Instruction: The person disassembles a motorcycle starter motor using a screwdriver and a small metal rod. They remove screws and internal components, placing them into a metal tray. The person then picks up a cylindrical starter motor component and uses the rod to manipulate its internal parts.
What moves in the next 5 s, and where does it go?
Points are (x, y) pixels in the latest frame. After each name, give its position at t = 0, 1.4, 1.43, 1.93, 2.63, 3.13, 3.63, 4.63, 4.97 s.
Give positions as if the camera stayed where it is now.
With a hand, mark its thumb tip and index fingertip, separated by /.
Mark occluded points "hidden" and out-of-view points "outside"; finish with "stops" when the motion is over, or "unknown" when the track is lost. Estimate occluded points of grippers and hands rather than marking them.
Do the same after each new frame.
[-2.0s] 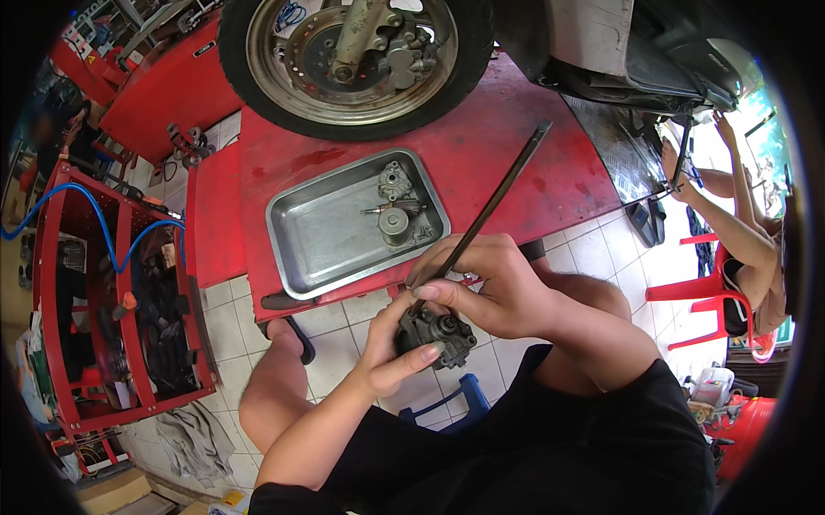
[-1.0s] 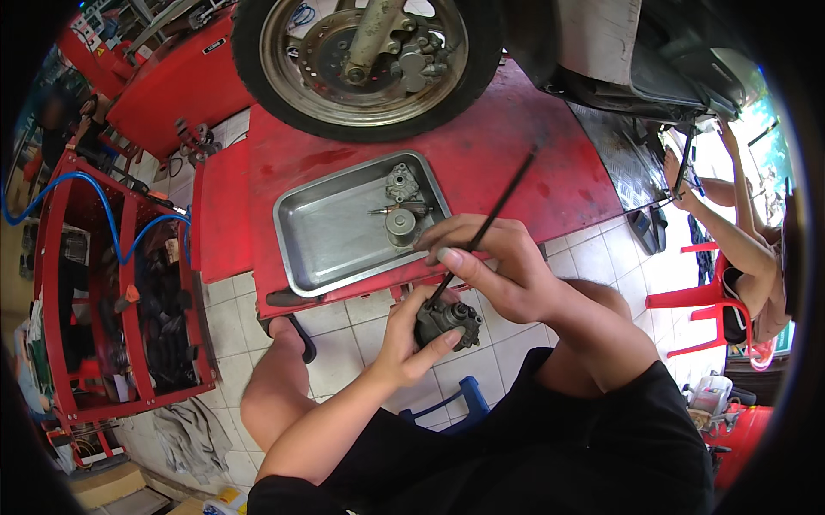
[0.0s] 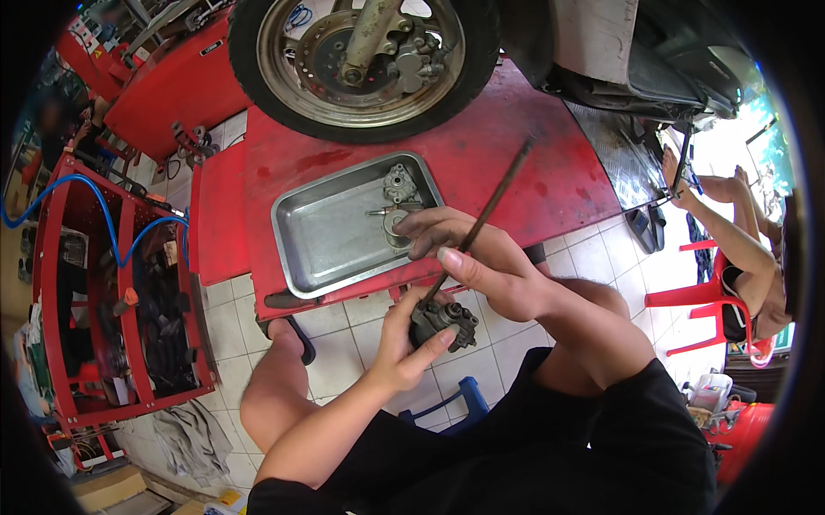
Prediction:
long black screwdriver shaft: (480, 221) (471, 213) (473, 213) (475, 216) (480, 216) (464, 211) (478, 217) (444, 214) (447, 215)
left hand: (452, 332)/(445, 302) (451, 334)/(444, 292) (451, 334)/(445, 293) (451, 334)/(445, 291) (454, 334)/(447, 299) (450, 330)/(443, 299) (452, 331)/(445, 300) (431, 328)/(426, 287) (434, 327)/(427, 289)
right hand: (446, 246)/(412, 225) (421, 292)/(407, 251) (420, 292)/(407, 250) (422, 279)/(411, 243) (425, 274)/(407, 237) (428, 271)/(407, 237) (437, 270)/(409, 231) (423, 251)/(415, 223) (417, 254)/(413, 230)

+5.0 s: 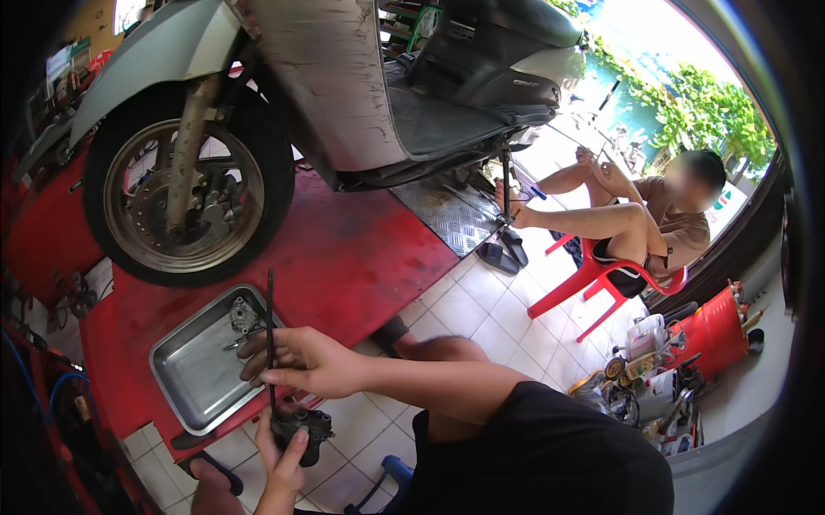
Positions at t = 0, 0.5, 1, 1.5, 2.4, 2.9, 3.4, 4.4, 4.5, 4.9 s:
long black screwdriver shaft: (271, 342) (271, 342) (287, 334) (300, 321) (303, 315) (306, 316) (307, 316) (318, 284) (312, 285) (321, 277)
assembled dark starter motor: (300, 430) (302, 430) (307, 429) (304, 427) (300, 426) (302, 427) (302, 427) (197, 383) (194, 385) (190, 382)
left hand: (302, 433)/(289, 404) (305, 432)/(290, 403) (315, 430)/(302, 408) (311, 426)/(296, 405) (306, 425)/(294, 406) (308, 427)/(294, 406) (309, 427)/(294, 405) (186, 356)/(183, 361) (181, 356)/(178, 361) (184, 353)/(173, 363)
right hand: (257, 382)/(250, 362) (264, 388)/(260, 374) (272, 379)/(266, 356) (280, 332)/(276, 334) (285, 321)/(280, 326) (286, 319)/(283, 326) (288, 317)/(286, 323) (292, 292)/(290, 296) (290, 293)/(289, 297) (308, 296)/(321, 302)

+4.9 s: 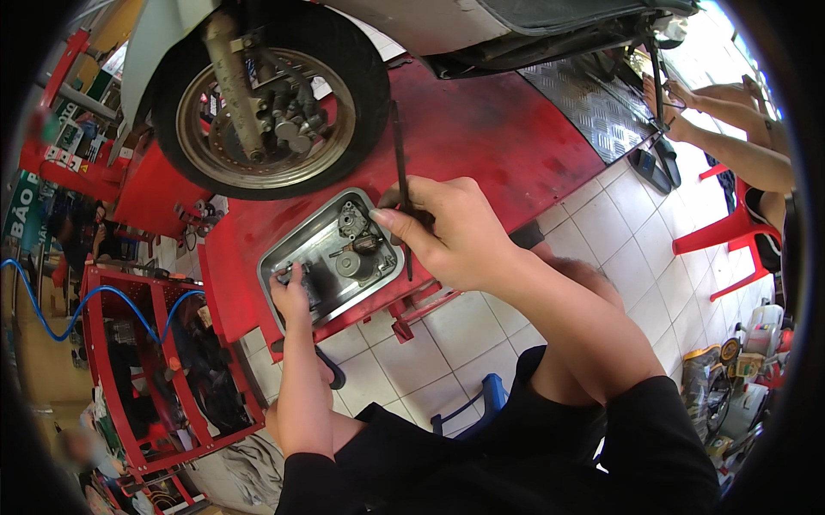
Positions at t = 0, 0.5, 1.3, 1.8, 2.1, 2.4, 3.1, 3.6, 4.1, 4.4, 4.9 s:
long black screwdriver shaft: (402, 191) (427, 214) (411, 228) (413, 212) (412, 213) (403, 231) (365, 241) (353, 225) (381, 324) (379, 342) (384, 350)
cylindrical motor housing: (351, 265) (351, 265) (354, 262) (312, 258) (258, 301) (298, 317) (253, 324) (295, 316) (349, 319) (346, 319) (341, 330)
motor armature with shaft: (363, 245) (363, 245) (363, 245) (363, 245) (363, 245) (363, 245) (351, 242) (339, 240) (332, 315) (334, 326) (335, 334)
left hand: (295, 261)/(286, 270) (275, 274)/(264, 278) (372, 264)/(339, 261) (304, 246)/(307, 255) (280, 294)/(271, 268) (333, 303)/(313, 295) (290, 300)/(268, 298) (330, 304)/(313, 298) (380, 316)/(364, 302) (386, 317)/(365, 299) (380, 327)/(358, 307)
right hand: (383, 216)/(405, 220) (408, 226)/(415, 224) (406, 242)/(400, 236) (407, 226)/(403, 218) (406, 224)/(404, 216) (394, 240)/(401, 231) (361, 254)/(360, 246) (351, 217)/(348, 206) (344, 298)/(343, 286) (346, 320)/(338, 311) (353, 331)/(337, 323)

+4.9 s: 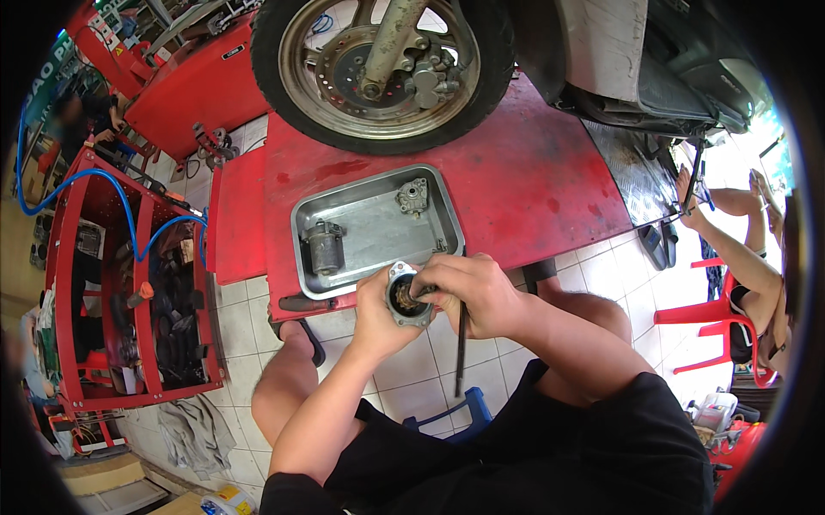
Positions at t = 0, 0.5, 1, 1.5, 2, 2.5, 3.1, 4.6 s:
long black screwdriver shaft: (462, 326) (470, 342) (455, 338) (461, 340) (464, 341) (460, 207) (430, 201) (456, 274)
cylindrical motor housing: (409, 296) (409, 303) (408, 306) (419, 314) (418, 316) (337, 271) (330, 261) (400, 303)
motor armature with shaft: (410, 297) (410, 303) (409, 307) (418, 312) (415, 314) (334, 265) (327, 253) (410, 301)
gray metal motor end cap: (412, 197) (412, 197) (412, 197) (412, 197) (412, 197) (412, 197) (411, 197) (421, 290)
left hand: (437, 306)/(421, 279) (429, 312)/(419, 287) (437, 317)/(423, 291) (446, 328)/(433, 299) (448, 328)/(435, 297) (366, 268)/(355, 260) (357, 257)/(343, 255) (408, 320)/(399, 294)
right hand: (426, 300)/(419, 287) (441, 310)/(428, 299) (426, 307)/(417, 300) (431, 325)/(427, 312) (447, 322)/(424, 318) (437, 209)/(442, 191) (404, 208)/(430, 182) (444, 319)/(421, 261)

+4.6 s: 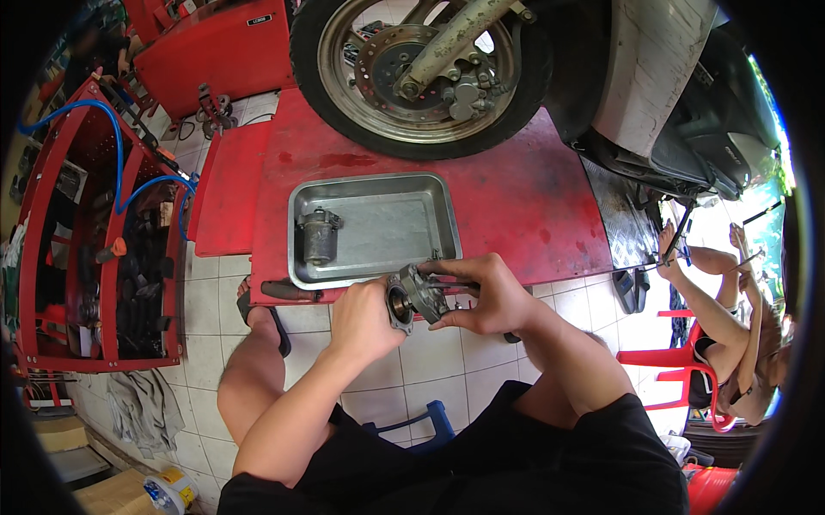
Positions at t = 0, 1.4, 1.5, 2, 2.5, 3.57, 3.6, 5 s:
long black screwdriver shaft: (458, 285) (453, 281) (464, 275) (466, 261) (457, 285) (470, 334) (473, 338) (475, 349)
gray metal motor end cap: (423, 295) (418, 286) (420, 282) (432, 275) (420, 287) (407, 306) (407, 310) (414, 322)
left hand: (396, 324)/(391, 296) (390, 315)/(383, 290) (391, 315)/(383, 293) (387, 324)/(375, 298) (381, 322)/(375, 303) (419, 318)/(413, 281) (419, 320)/(412, 282) (416, 326)/(412, 289)
right hand: (439, 327)/(425, 267) (428, 327)/(423, 262) (432, 322)/(423, 266) (452, 287)/(429, 267) (435, 323)/(422, 267) (431, 333)/(427, 282) (430, 337)/(425, 287) (442, 355)/(441, 307)

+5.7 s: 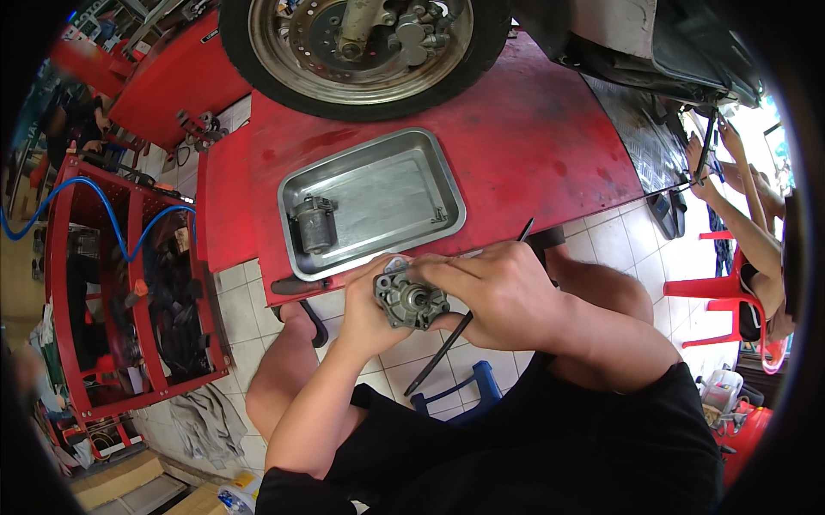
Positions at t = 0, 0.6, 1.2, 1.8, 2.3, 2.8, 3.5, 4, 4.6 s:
long black screwdriver shaft: (470, 313) (450, 270) (437, 257) (443, 296) (443, 295) (441, 290) (434, 287) (462, 267) (454, 254)
gray metal motor end cap: (411, 297) (416, 283) (411, 279) (418, 281) (413, 283) (412, 282) (413, 277) (404, 300) (356, 251)
left hand: (425, 308)/(418, 267) (399, 290)/(395, 268) (395, 285)/(389, 257) (408, 286)/(396, 265) (407, 288)/(392, 262) (399, 288)/(391, 258) (404, 286)/(393, 259) (433, 304)/(413, 271) (393, 250)/(384, 240)
right hand: (445, 324)/(424, 271) (424, 320)/(430, 264) (414, 319)/(423, 267) (426, 318)/(424, 259) (424, 316)/(418, 253) (422, 318)/(416, 253) (417, 317)/(417, 252) (435, 311)/(426, 233) (436, 261)/(420, 228)

